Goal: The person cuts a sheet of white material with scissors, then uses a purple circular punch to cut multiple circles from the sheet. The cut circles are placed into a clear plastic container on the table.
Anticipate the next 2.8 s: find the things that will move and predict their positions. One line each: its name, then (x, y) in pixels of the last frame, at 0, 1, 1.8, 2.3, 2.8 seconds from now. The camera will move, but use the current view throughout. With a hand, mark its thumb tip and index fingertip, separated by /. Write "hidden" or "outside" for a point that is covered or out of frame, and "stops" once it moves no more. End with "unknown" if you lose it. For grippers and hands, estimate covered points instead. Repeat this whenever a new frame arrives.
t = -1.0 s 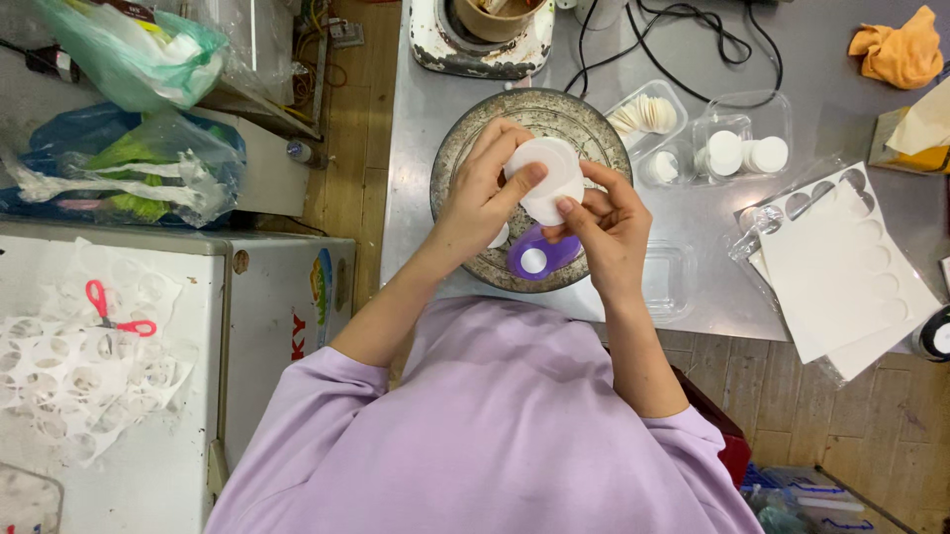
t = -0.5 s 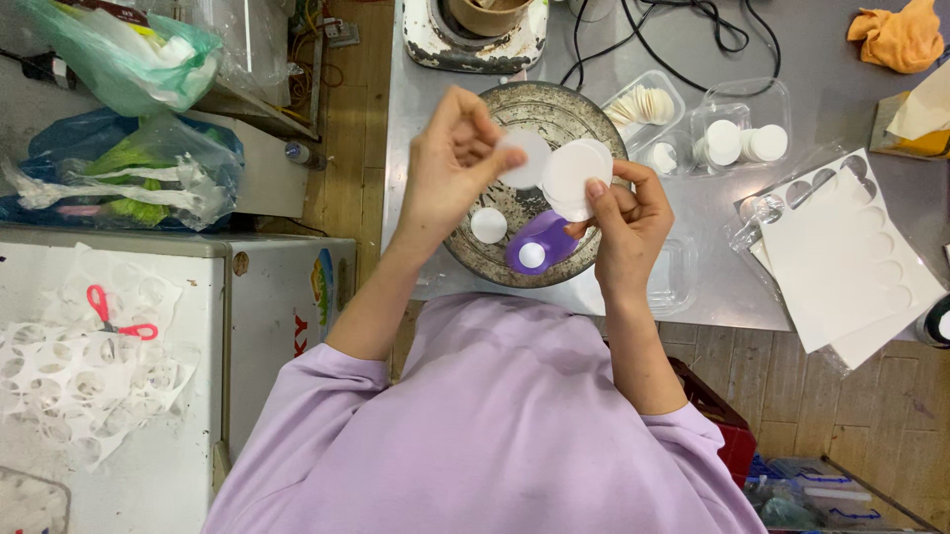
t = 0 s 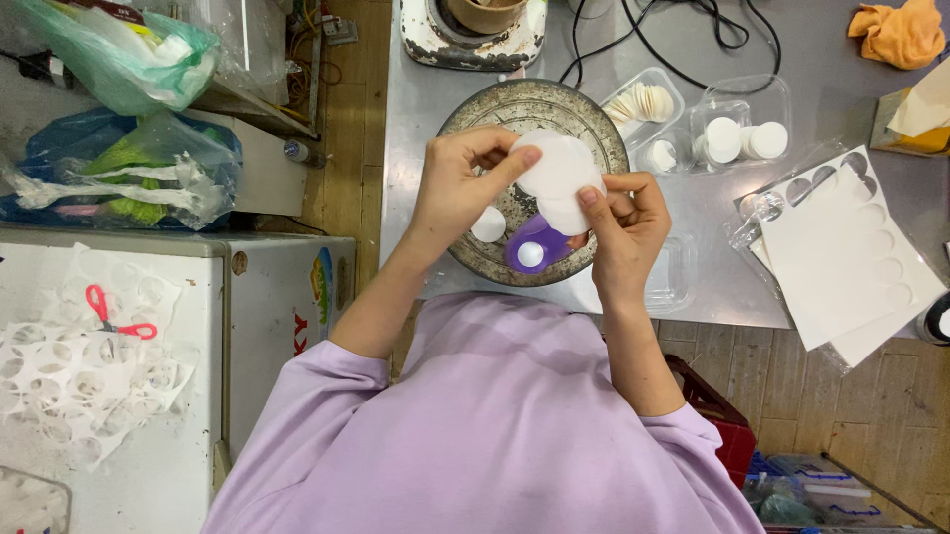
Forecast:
stack of white paper circles: (570, 187) (595, 198) (574, 192) (595, 198) (582, 189)
white paper circle: (536, 157) (510, 163) (496, 149) hidden hidden
white paper circle: hidden hidden (556, 172) (511, 160) hidden
left hand: (533, 149)/(531, 152) (508, 151)/(501, 135) (548, 167)/(553, 171) (505, 151)/(494, 134) (560, 168)/(551, 165)
right hand: (588, 189)/(598, 186) (612, 186)/(621, 194) (590, 199)/(597, 177) (604, 195)/(626, 177) (607, 193)/(616, 169)

